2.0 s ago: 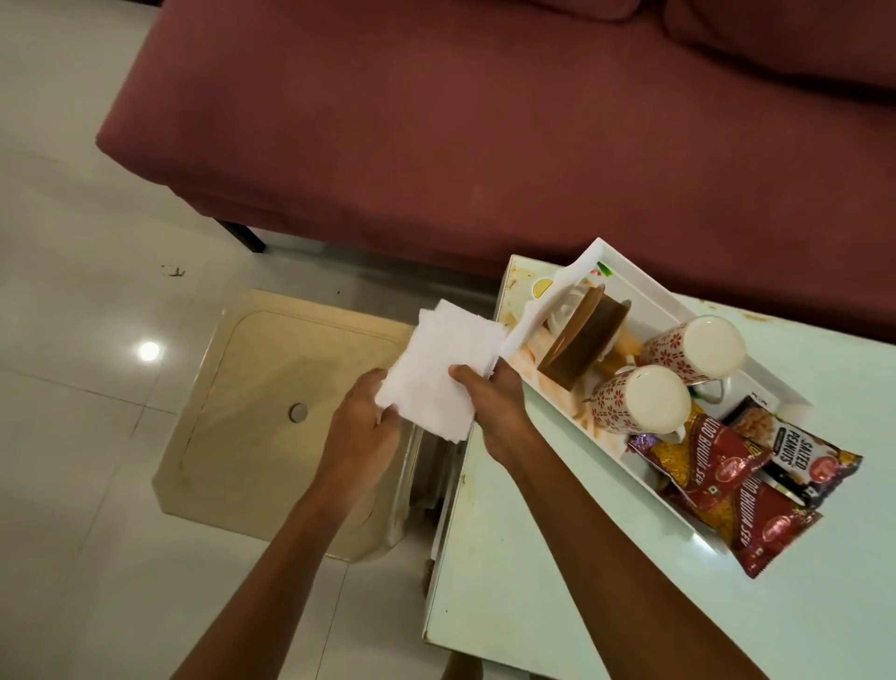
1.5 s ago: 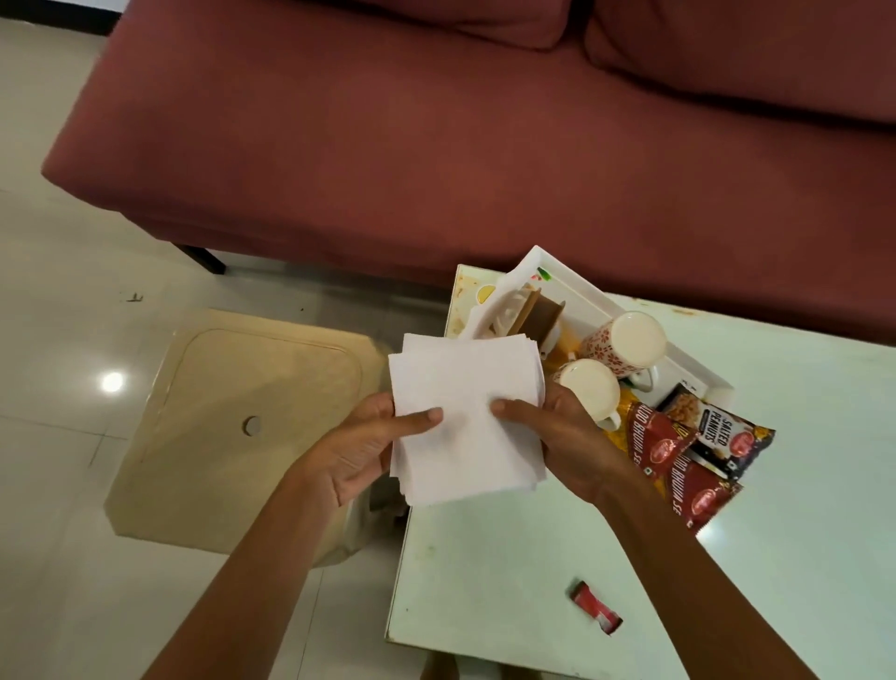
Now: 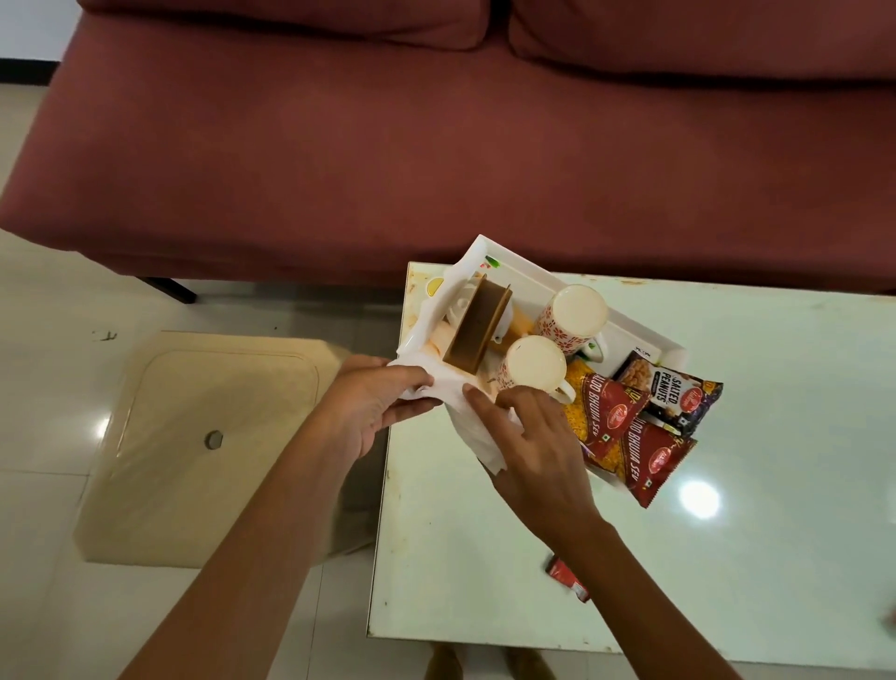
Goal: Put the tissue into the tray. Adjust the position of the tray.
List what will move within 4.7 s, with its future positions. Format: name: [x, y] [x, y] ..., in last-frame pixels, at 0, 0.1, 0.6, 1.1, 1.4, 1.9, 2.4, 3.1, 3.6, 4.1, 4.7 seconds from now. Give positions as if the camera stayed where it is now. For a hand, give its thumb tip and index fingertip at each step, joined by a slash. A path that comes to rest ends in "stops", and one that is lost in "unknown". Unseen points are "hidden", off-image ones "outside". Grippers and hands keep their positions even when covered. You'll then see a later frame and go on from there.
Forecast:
stack of white tissues: [455, 400] [456, 396] [459, 316] [483, 301] [482, 303] [478, 315] [473, 317] [529, 430] stops
white serving tray: [539, 358] [539, 358] [539, 358] [539, 358] [539, 358] [539, 358] [539, 358] [537, 359] [526, 357] [524, 368] [588, 416]
left hand: [438, 380]/[420, 367] [440, 374]/[422, 359] [486, 311]/[463, 306] [478, 290]/[467, 295] [485, 301]/[470, 301] [478, 322]/[465, 320] [473, 326]/[458, 329] [449, 299]/[431, 295] [430, 283]/[425, 276] [431, 304]/[425, 295] [439, 362]/[434, 345]
right hand: [479, 454]/[477, 389] [478, 444]/[487, 401] [461, 379]/[478, 359] [451, 340]/[462, 326] [468, 339]/[471, 334] [462, 360]/[464, 350] [464, 360]/[478, 337] [700, 409]/[716, 421] [705, 430]/[659, 419] [673, 436]/[661, 429] [835, 472]/[827, 470]

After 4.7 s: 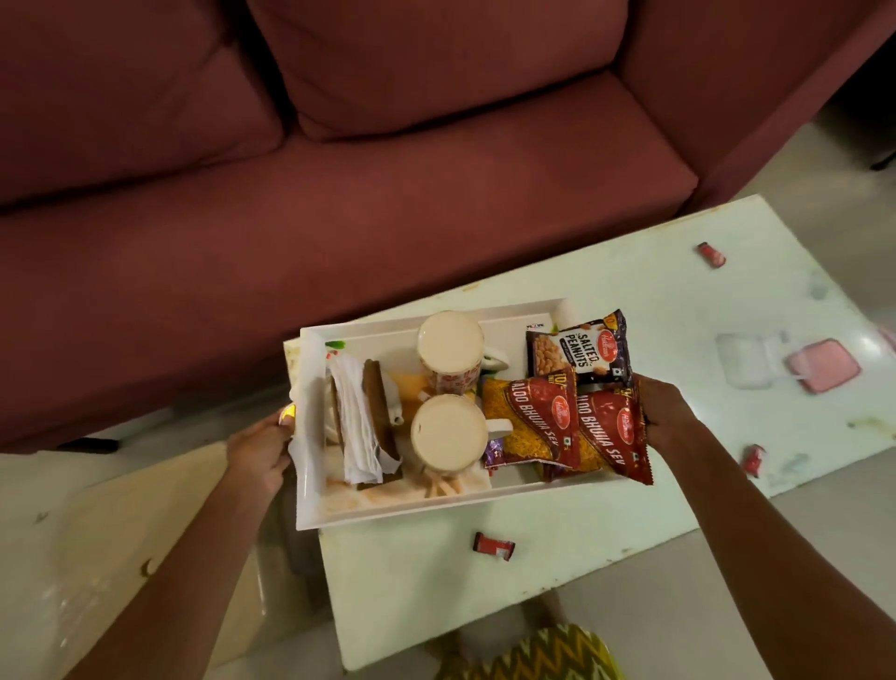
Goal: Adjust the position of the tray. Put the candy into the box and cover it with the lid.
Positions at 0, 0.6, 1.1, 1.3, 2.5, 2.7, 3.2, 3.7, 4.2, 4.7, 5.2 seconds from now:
white serving tray: [448, 414] [713, 433] [696, 394] [650, 383] [588, 369] stops
red wrapped candy: [493, 547] [493, 547] [493, 547] [493, 547] [493, 547] [493, 547] [493, 547] [493, 547] [493, 547] [485, 546] [558, 517]
left hand: [297, 425]/[295, 411] [483, 501]/[464, 486] [528, 443]/[508, 434] [508, 422]/[491, 416] [487, 403]/[474, 400] [485, 405]/[474, 399] [493, 401]/[476, 398] [506, 435]/[486, 428] [564, 544]/[551, 535] [538, 633]/[539, 617] [556, 583]/[561, 569]
right hand: [613, 383]/[607, 384] outside/[891, 325] [859, 331]/[843, 326] [788, 324]/[776, 325] [694, 325]/[688, 325] [693, 327]/[688, 326] [697, 322]/[692, 320] [733, 322]/[728, 315] [646, 465]/[640, 455] [490, 554]/[475, 527] [553, 523]/[559, 514]

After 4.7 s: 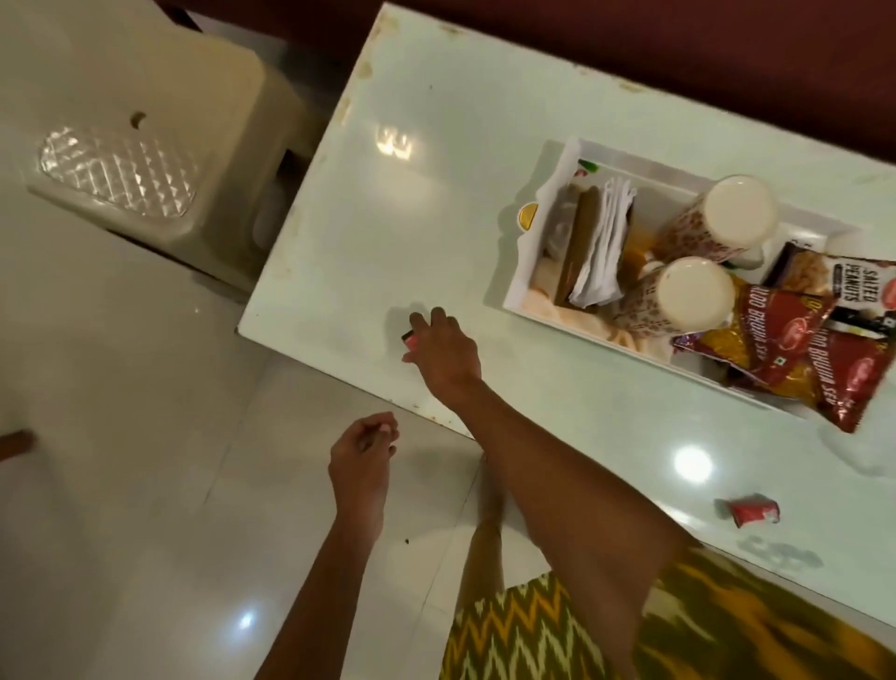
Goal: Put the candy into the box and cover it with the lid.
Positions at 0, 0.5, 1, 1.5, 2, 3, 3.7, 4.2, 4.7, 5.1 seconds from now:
red wrapped candy: [412, 339] [490, 359] [789, 523] [776, 508] outside outside hidden hidden hidden hidden
clear plastic box: [868, 446] [868, 446] [868, 446] [868, 446] [868, 446] [868, 446] [892, 431] [873, 431] [863, 427] [875, 430]
left hand: [387, 428]/[397, 416] [435, 405]/[449, 396] [645, 403]/[676, 404] [746, 444]/[772, 449] outside outside outside/[888, 437] [892, 447]/[873, 443] [883, 455]/[862, 442] [890, 460]/[884, 451]
right hand: [410, 348]/[418, 319] [481, 362]/[494, 358] [787, 521]/[781, 523] [755, 496]/[773, 511] outside outside outside outside outside outside

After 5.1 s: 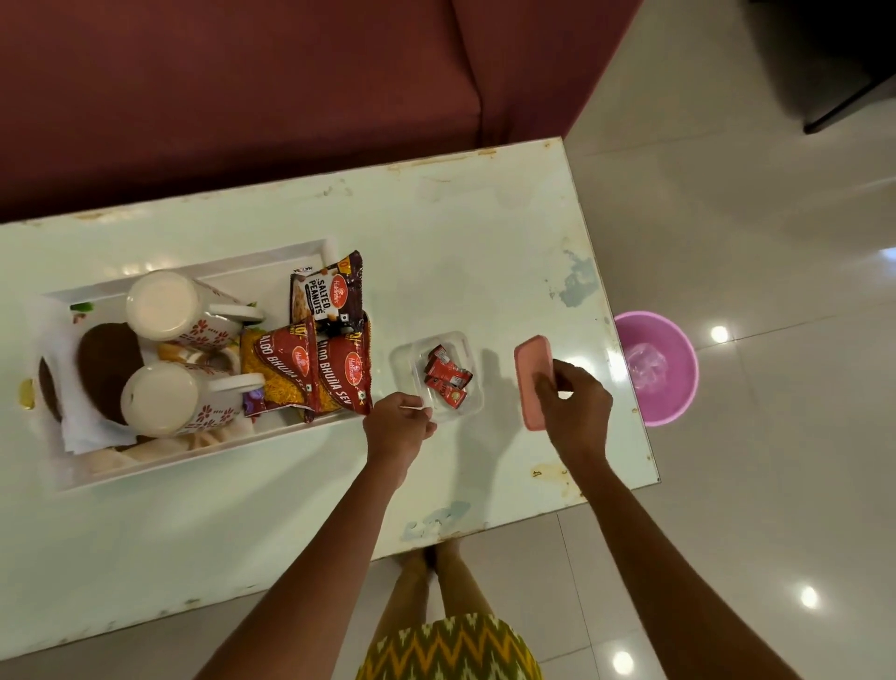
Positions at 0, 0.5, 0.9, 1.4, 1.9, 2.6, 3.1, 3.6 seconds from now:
clear plastic box: [445, 376] [438, 371] [443, 382] [442, 380] [445, 380] [447, 387] [446, 390] [428, 326]
pink plastic lid: [535, 381] [457, 357] [443, 378] [442, 376] [444, 377] [448, 381] [445, 383] [425, 318]
left hand: [429, 410]/[426, 404] [433, 406]/[425, 402] [422, 396]/[422, 378] [425, 401]/[417, 396] [422, 403]/[412, 390] [408, 354]/[408, 351] [429, 395]/[416, 401] [401, 347]/[389, 339]
right hand: [541, 377]/[542, 368] [438, 367]/[452, 346] [456, 382]/[457, 355] [465, 378]/[475, 368] [470, 386]/[477, 386] [460, 343]/[452, 342] [461, 404]/[475, 395] [446, 346]/[458, 344]

